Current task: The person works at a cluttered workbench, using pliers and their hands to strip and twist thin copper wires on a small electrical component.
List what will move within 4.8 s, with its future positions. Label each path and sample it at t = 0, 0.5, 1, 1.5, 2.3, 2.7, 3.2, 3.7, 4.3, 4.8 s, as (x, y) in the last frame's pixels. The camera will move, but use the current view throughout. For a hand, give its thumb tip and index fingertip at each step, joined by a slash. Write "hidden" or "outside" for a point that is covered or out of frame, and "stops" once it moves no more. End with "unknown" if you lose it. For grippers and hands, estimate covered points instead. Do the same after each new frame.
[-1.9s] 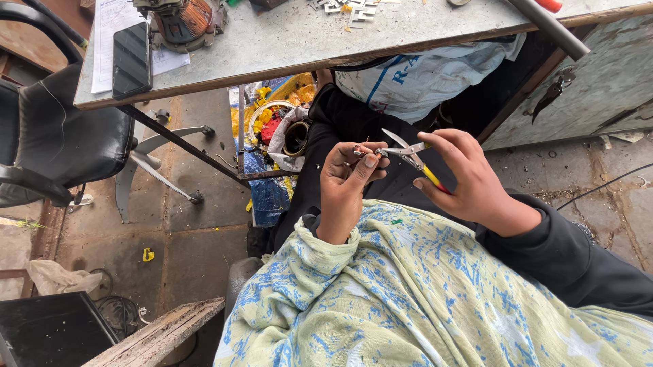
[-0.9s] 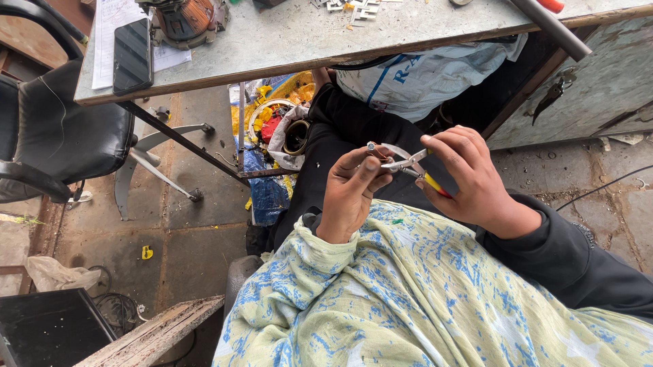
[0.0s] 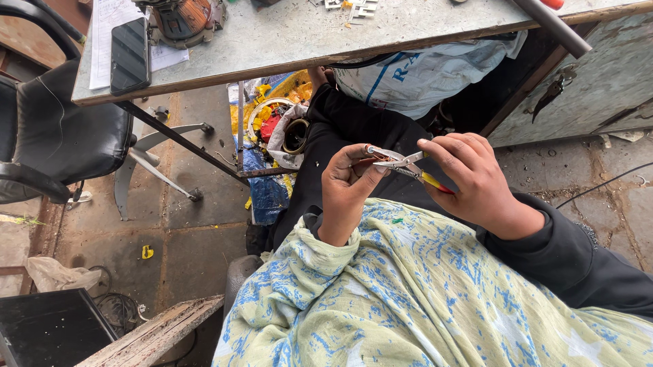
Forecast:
small component wound with copper wire: (368, 158) (368, 152) (369, 148) (371, 164) (363, 171) stops
left hand: (381, 166)/(375, 150) (375, 161)/(371, 146) (370, 159)/(367, 143) (382, 168)/(386, 159) (385, 168)/(377, 156) (389, 169)/(376, 163) (383, 166)/(377, 156) (379, 166)/(365, 153) (382, 168)/(364, 140) (380, 165)/(362, 138)
right hand: (428, 181)/(422, 142) (414, 185)/(418, 142) (418, 182)/(423, 136) (415, 185)/(420, 140) (427, 179)/(424, 140) (425, 180)/(422, 143) (420, 183)/(420, 139) (429, 182)/(421, 149) (423, 185)/(420, 144) (423, 183)/(419, 147)

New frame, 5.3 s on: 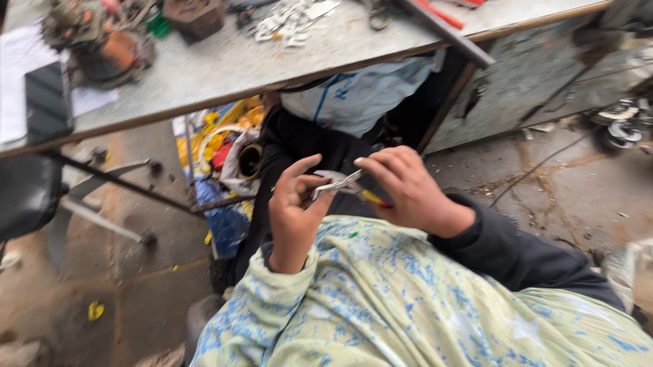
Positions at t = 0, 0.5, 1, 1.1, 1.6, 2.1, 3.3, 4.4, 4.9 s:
snips with yellow and red handles: (345, 182) (350, 182) (350, 183) (349, 182) (348, 179) (352, 183) (368, 149) (355, 147) (362, 151)
small component wound with copper wire: (311, 195) (320, 192) (321, 194) (320, 194) (315, 192) (316, 195) (331, 154) (325, 143) (332, 148)
left hand: (333, 187)/(316, 157) (336, 188)/(326, 159) (340, 192)/(332, 164) (338, 190)/(327, 160) (338, 188)/(317, 154) (337, 193)/(325, 162) (346, 153)/(343, 127) (337, 148)/(338, 127) (346, 155)/(347, 129)
right hand: (370, 199)/(359, 160) (370, 197)/(364, 161) (366, 200)/(362, 160) (366, 200)/(361, 161) (373, 194)/(362, 167) (377, 198)/(362, 164) (383, 180)/(384, 134) (373, 169)/(378, 125) (380, 176)/(381, 129)

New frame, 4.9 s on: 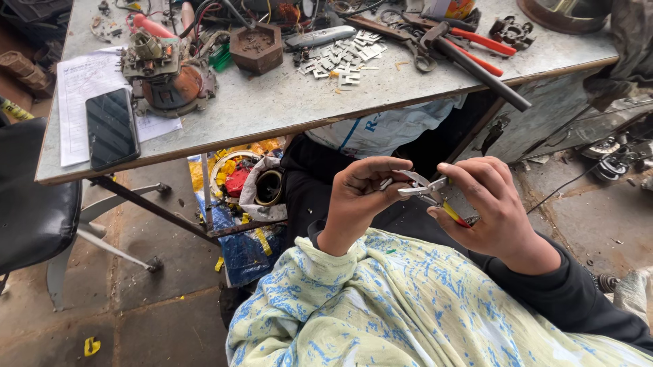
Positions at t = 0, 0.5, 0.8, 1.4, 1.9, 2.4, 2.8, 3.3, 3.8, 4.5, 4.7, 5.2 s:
snips with yellow and red handles: (428, 189) (431, 185) (433, 186) (427, 184) (436, 183) (429, 181) (427, 179) (383, 98) (371, 68) stops
small component wound with copper wire: (388, 182) (389, 180) (389, 178) (389, 176) (393, 178) (392, 184) (388, 182) (377, 161) (366, 161) (411, 203) (411, 207) (405, 211)
left hand: (403, 190)/(404, 164) (406, 186)/(403, 162) (408, 185)/(404, 164) (404, 185)/(403, 164) (407, 185)/(402, 164) (410, 184)/(396, 152) (408, 184)/(392, 148) (382, 166)/(376, 148) (369, 166)/(365, 153) (421, 207)/(415, 191) (422, 211)/(418, 191) (413, 212)/(407, 194)
right hand: (432, 210)/(441, 166) (436, 211)/(443, 169) (433, 213)/(443, 164) (436, 204)/(440, 171) (436, 200)/(445, 164) (440, 201)/(441, 167) (442, 198)/(439, 167) (391, 127)/(402, 82) (383, 145)/(373, 126) (442, 195)/(447, 191) (439, 200)/(442, 197) (456, 213)/(457, 208)

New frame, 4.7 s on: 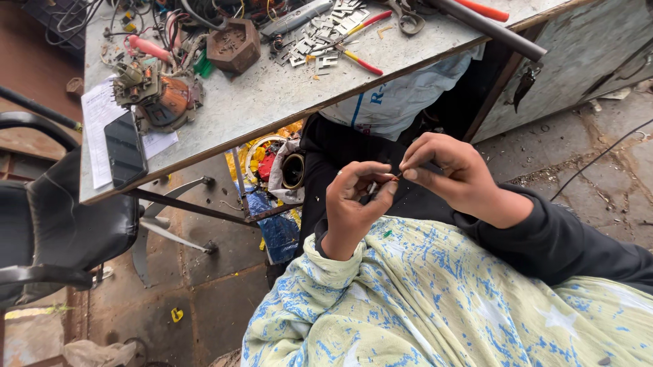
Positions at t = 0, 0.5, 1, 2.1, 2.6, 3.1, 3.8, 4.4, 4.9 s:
small component wound with copper wire: (382, 183) (376, 188) (383, 190) (386, 195) (386, 191) (379, 185) (393, 200) (374, 190) (380, 191)
left hand: (395, 186)/(386, 167) (386, 187)/(375, 170) (395, 191)/(384, 178) (395, 193)/(391, 181) (397, 193)/(393, 181) (382, 188)/(384, 179) (404, 201)/(402, 187) (385, 190)/(384, 182) (393, 189)/(389, 179)
right hand: (408, 173)/(409, 170) (420, 186)/(420, 180) (440, 150)/(432, 148) (418, 165)/(428, 161) (443, 165)/(452, 162) (447, 153)/(454, 149) (439, 137)/(442, 141) (399, 198)/(394, 185) (417, 182)/(411, 172)

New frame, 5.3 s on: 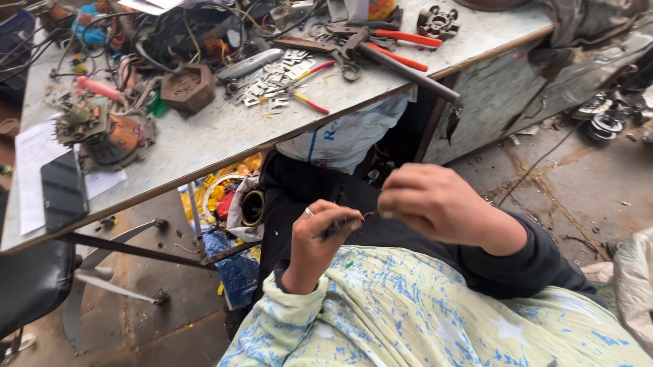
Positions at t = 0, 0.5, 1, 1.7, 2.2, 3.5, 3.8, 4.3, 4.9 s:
small component wound with copper wire: (346, 221) (340, 228) (316, 212) (344, 225) (331, 219) (334, 212) (332, 209) (333, 219) (330, 218)
left hand: (358, 222)/(356, 212) (357, 228)/(353, 218) (331, 212)/(326, 208) (358, 226)/(354, 217) (345, 217)/(339, 213) (347, 213)/(345, 208) (340, 211)/(340, 203) (351, 217)/(347, 210) (342, 221)/(340, 210)
right hand: (389, 218)/(384, 207) (364, 205)/(344, 190) (350, 234)/(346, 226) (381, 198)/(358, 184) (362, 222)/(347, 210) (402, 197)/(385, 189) (373, 214)/(349, 187) (362, 219)/(353, 208) (363, 218)/(361, 211)

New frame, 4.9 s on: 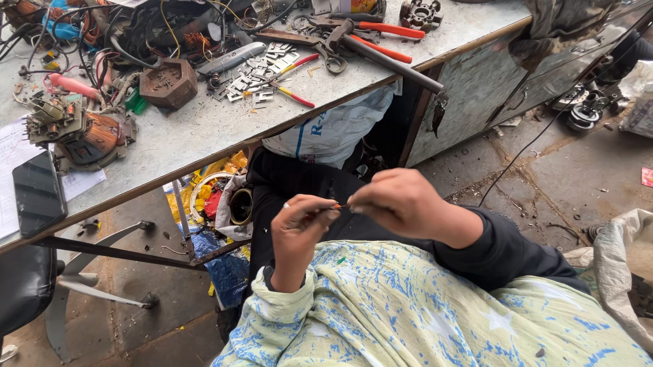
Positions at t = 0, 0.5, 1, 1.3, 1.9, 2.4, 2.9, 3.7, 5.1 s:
small component wound with copper wire: (323, 211) (321, 211) (321, 209) (325, 215) (324, 215) (330, 218) (328, 219) (331, 208) (338, 195)
left hand: (335, 214)/(333, 204) (335, 214)/(331, 205) (331, 213)/(326, 206) (338, 215)/(333, 212) (339, 216)/(332, 210) (344, 217)/(338, 210) (340, 216)/(335, 210) (343, 210)/(337, 206) (341, 199)/(340, 195)
right hand: (357, 211)/(354, 204) (359, 219)/(354, 212) (367, 220)/(354, 214) (357, 206)/(346, 201) (362, 225)/(353, 221) (364, 200)/(352, 195) (368, 217)/(348, 206) (359, 209)/(332, 183) (369, 215)/(357, 205)

